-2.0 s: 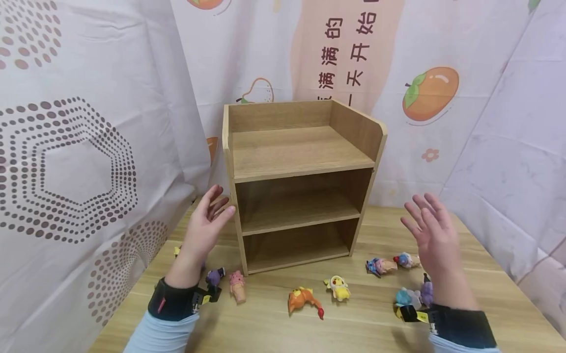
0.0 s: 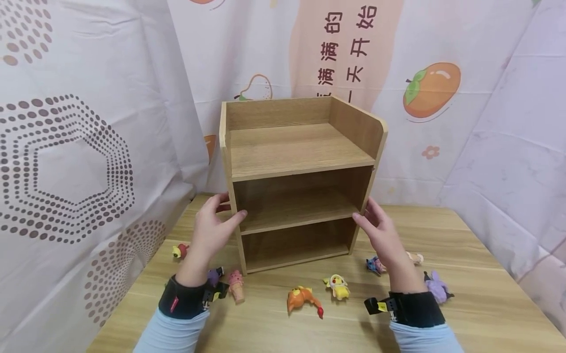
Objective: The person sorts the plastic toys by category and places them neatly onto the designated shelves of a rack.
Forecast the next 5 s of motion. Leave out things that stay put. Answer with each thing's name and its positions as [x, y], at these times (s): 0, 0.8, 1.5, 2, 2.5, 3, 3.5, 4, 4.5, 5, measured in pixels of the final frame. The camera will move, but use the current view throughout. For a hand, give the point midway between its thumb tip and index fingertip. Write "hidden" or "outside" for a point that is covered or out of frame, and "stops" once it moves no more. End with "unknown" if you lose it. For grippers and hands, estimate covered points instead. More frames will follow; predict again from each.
wooden three-tier rack: [300, 184] [300, 184] [303, 184] [306, 184] [308, 184] [310, 184] [310, 185] [313, 184] [314, 182] [318, 180]
left hand: [243, 204] [241, 204] [243, 201] [244, 201] [245, 199] [247, 197] [248, 196] [250, 201] [253, 196] [256, 193]
right hand: [367, 205] [366, 206] [367, 208] [371, 212] [372, 216] [374, 219] [380, 219] [384, 215] [386, 213] [388, 211]

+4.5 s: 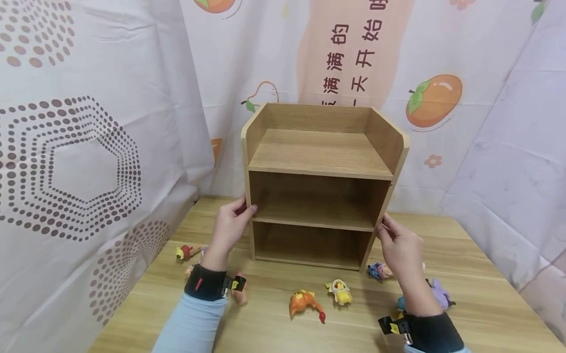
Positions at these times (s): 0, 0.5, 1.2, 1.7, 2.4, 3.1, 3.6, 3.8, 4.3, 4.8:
right hand: [388, 219] [391, 217] [386, 217] [390, 216] [428, 213] [444, 222] [447, 228] [447, 229] [434, 238] [420, 255]

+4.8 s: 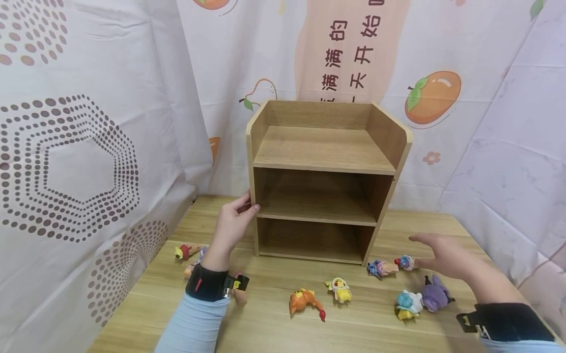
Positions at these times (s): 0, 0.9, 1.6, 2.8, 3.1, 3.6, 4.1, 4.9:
ice cream toy with red top: [408, 263] [408, 263] [403, 262] [409, 255] [410, 253] [404, 250] [390, 252] [368, 253]
right hand: [420, 253] [413, 264] [413, 265] [416, 264] [415, 262] [408, 259] [394, 258] [371, 260]

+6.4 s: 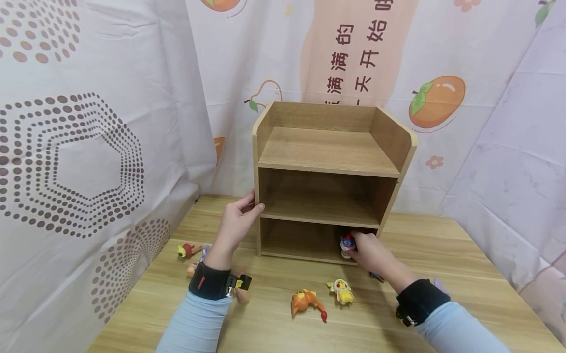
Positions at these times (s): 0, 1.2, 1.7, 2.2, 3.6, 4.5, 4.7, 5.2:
right hand: [353, 246] [352, 243] [353, 242] [351, 238] [374, 245] [400, 245] [405, 250] [411, 257]

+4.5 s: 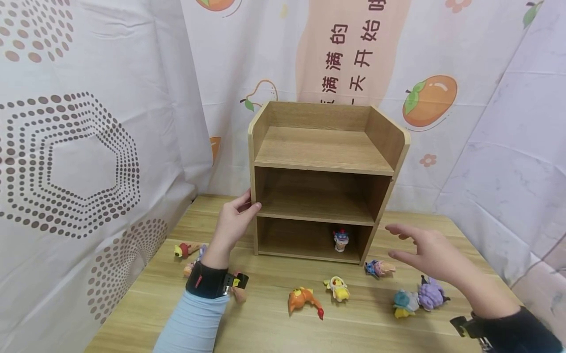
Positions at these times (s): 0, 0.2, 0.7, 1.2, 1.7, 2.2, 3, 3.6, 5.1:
right hand: [394, 242] [399, 246] [405, 254] [400, 257] [393, 259] [387, 263] [382, 269] [381, 272] [381, 274]

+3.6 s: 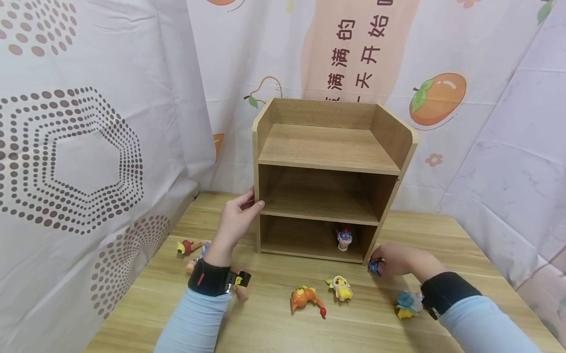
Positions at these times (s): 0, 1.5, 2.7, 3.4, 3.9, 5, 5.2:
blue Stitch ice cream toy: [377, 266] [379, 266] [390, 264] [390, 262] [387, 260] [366, 251] [359, 248]
right hand: [385, 273] [384, 274] [393, 272] [392, 269] [388, 266] [368, 253] [361, 252]

